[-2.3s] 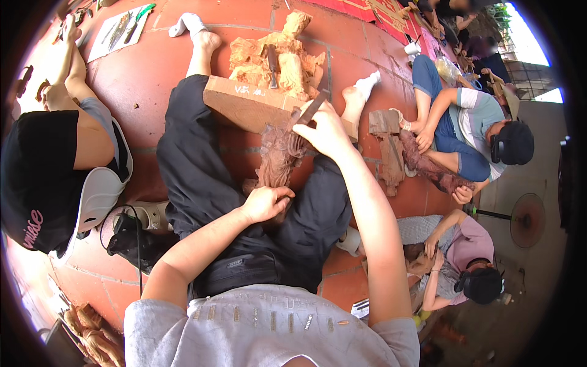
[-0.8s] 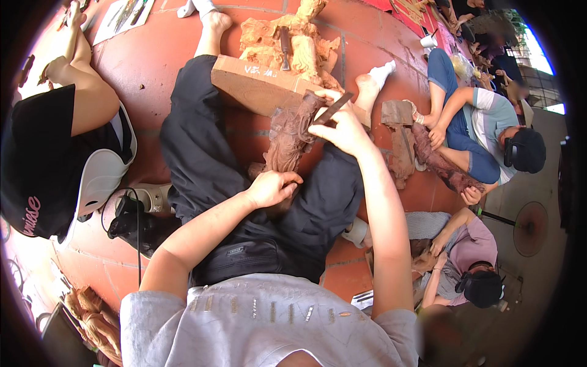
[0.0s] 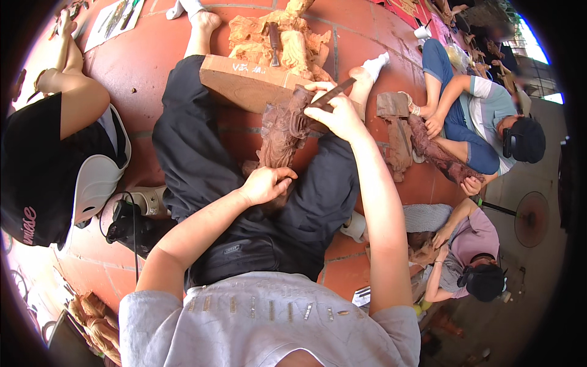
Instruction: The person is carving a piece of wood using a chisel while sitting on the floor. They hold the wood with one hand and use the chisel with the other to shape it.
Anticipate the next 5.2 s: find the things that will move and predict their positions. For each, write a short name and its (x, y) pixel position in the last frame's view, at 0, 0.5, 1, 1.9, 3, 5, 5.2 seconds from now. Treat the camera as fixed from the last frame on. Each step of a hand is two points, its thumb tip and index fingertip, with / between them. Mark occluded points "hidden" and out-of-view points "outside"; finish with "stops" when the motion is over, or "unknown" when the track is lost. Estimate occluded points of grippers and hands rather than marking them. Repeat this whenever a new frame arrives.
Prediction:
dark brown wooden statue: (278, 148) (278, 147) (278, 148) (277, 146) (278, 144) (269, 142) (264, 137)
flat steel chisel: (330, 95) (327, 103) (326, 101) (321, 90) (313, 106) (301, 157) (298, 152)
left hand: (289, 181)/(294, 176) (289, 181)/(293, 176) (288, 183)/(293, 179) (289, 180)/(294, 176) (285, 181)/(289, 176) (272, 161)/(266, 127) (264, 152)/(263, 123)
right hand: (307, 118)/(313, 113) (308, 118)/(314, 114) (306, 121)/(313, 116) (304, 116)/(309, 110) (300, 119)/(305, 112) (283, 160)/(279, 164) (280, 155)/(275, 160)

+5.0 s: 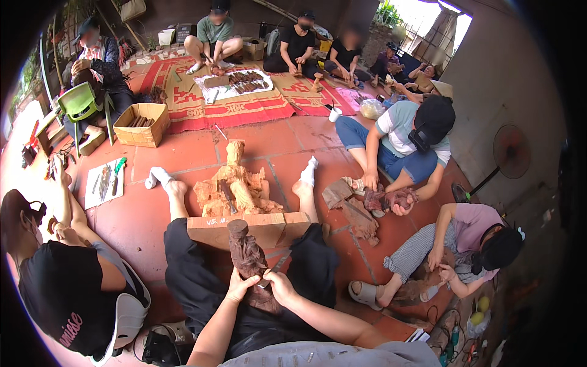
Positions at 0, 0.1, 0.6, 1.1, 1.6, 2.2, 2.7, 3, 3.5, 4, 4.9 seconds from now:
flat steel chisel: (277, 267) (273, 264) (283, 274) (275, 273) (272, 279) (281, 282) (282, 286) (283, 289) (297, 242) (273, 223) (263, 219)
left hand: (259, 278)/(246, 257) (250, 274)/(244, 255) (252, 275)/(265, 261) (249, 271)/(263, 258) (246, 273)/(257, 259) (254, 275)/(246, 258) (268, 277)/(252, 260) (268, 283)/(252, 266) (272, 276)/(242, 258) stops
right hand: (266, 274)/(264, 278) (261, 271)/(259, 276) (265, 286)/(265, 289) (260, 280)/(262, 285) (257, 289)/(257, 290) (268, 293)/(265, 282) (269, 295)/(266, 283) (269, 301)/(265, 297) (277, 251)/(278, 250) (261, 244)/(261, 239) (255, 242)/(258, 239)

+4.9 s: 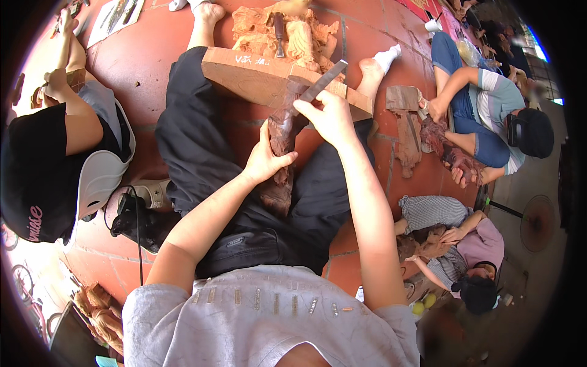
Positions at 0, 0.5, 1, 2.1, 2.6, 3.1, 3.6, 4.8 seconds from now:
flat steel chisel: (320, 85) (314, 113) (300, 102) (305, 98) (327, 97) (318, 114) (327, 93) (311, 105)
left hand: (297, 158)/(269, 120) (294, 159)/(270, 122) (286, 156)/(266, 120) (285, 155)/(265, 120) (295, 159)/(268, 120) stops
right hand: (296, 110)/(301, 108) (292, 124)/(297, 115) (283, 119)/(287, 113) (286, 116)/(289, 108) (296, 114)/(299, 107) (296, 125)/(300, 113) (298, 112)/(301, 105) (291, 118)/(298, 115)

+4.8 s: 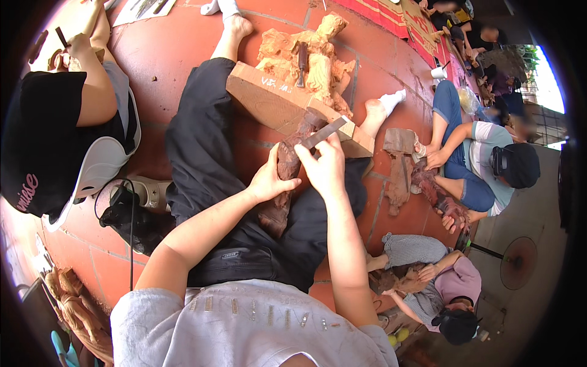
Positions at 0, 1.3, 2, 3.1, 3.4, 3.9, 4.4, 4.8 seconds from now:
flat steel chisel: (321, 135) (319, 134) (324, 128) (305, 150) (323, 139) (311, 144) (315, 135) (313, 133)
right hand: (301, 145)/(308, 142) (299, 141)/(303, 136) (299, 141)/(303, 134) (292, 159)/(297, 150) (301, 147)/(303, 143) (296, 154)/(302, 145) (299, 147)/(303, 139) (296, 146)/(300, 139)

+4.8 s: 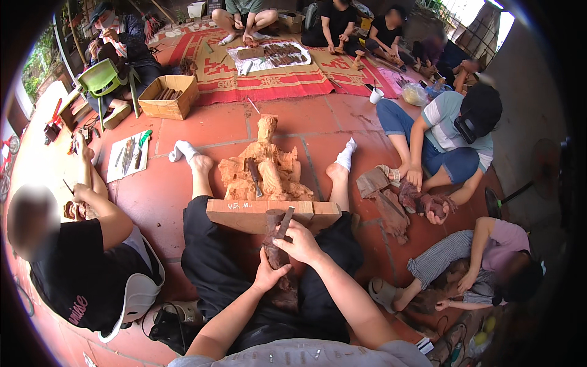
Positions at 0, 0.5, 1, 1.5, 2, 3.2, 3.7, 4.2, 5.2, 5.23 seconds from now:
flat steel chisel: (284, 225) (289, 214) (286, 226) (283, 238) (285, 224) (294, 213) (294, 232) (321, 221) (294, 212) (295, 213)
right hand: (276, 240)/(278, 234) (278, 230)/(281, 227) (276, 240)/(279, 235) (275, 245)/(276, 235) (276, 238)/(278, 232) (277, 233)/(281, 228) (283, 244)/(284, 237) (298, 233)/(299, 230) (283, 232)/(282, 227) (283, 232)/(282, 227)

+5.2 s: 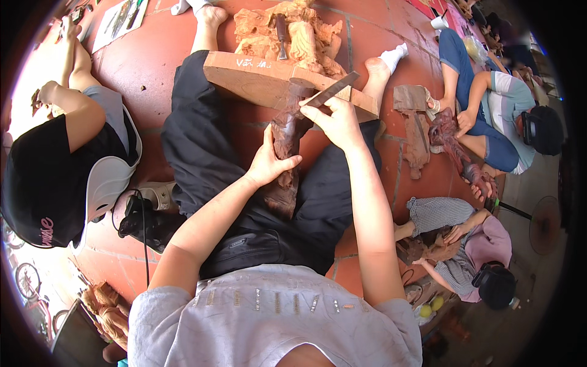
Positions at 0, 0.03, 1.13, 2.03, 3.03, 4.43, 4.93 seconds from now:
flat steel chisel: (327, 94) (329, 96) (323, 113) (331, 96) (332, 99) (337, 97) (323, 85)
right hand: (305, 115)/(305, 108) (306, 115)/(305, 108) (298, 128)/(302, 120) (302, 113)/(307, 111) (300, 116)/(307, 112) (310, 110)/(312, 109) (303, 105)/(309, 102)

